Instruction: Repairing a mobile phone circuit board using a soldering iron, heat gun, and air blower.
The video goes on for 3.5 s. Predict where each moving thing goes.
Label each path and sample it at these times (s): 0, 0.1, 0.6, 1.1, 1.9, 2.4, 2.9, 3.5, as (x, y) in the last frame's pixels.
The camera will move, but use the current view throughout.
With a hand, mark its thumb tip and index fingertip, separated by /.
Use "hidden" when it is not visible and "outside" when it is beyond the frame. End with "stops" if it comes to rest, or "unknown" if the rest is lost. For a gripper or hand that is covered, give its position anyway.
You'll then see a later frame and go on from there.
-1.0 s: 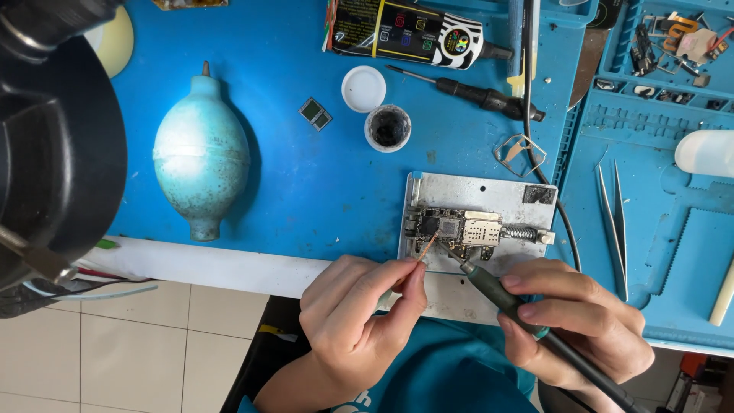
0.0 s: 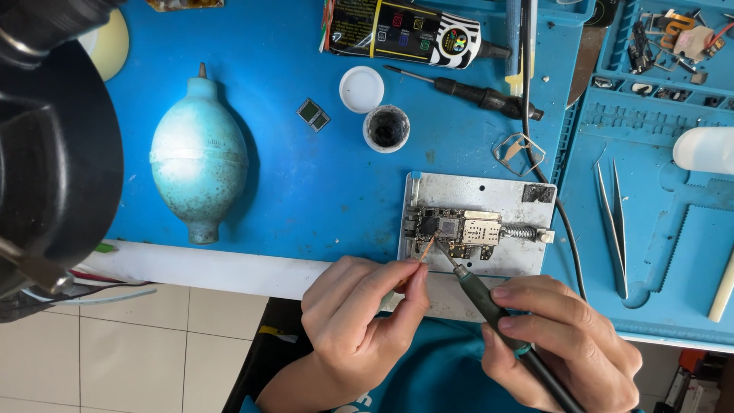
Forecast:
green-handled soldering iron: (506, 328) (504, 329) (494, 334) (503, 336) (486, 341) (485, 342) (480, 343) (507, 334)
copper desoldering wick: (425, 250) (425, 250) (424, 251) (425, 251) (424, 251) (426, 251) (426, 251) (410, 256)
left hand: (422, 264)/(418, 263) (421, 264)/(417, 264) (421, 265)/(416, 265) (423, 266)/(420, 265) (422, 265)/(419, 264) (422, 263)/(419, 264) (422, 263)/(419, 264) (407, 271)/(399, 272)
right hand: (482, 325)/(504, 322) (481, 325)/(500, 324) (475, 322)/(492, 330) (481, 321)/(501, 327) (465, 331)/(482, 333) (465, 330)/(481, 334) (453, 340)/(474, 334) (484, 333)/(506, 332)

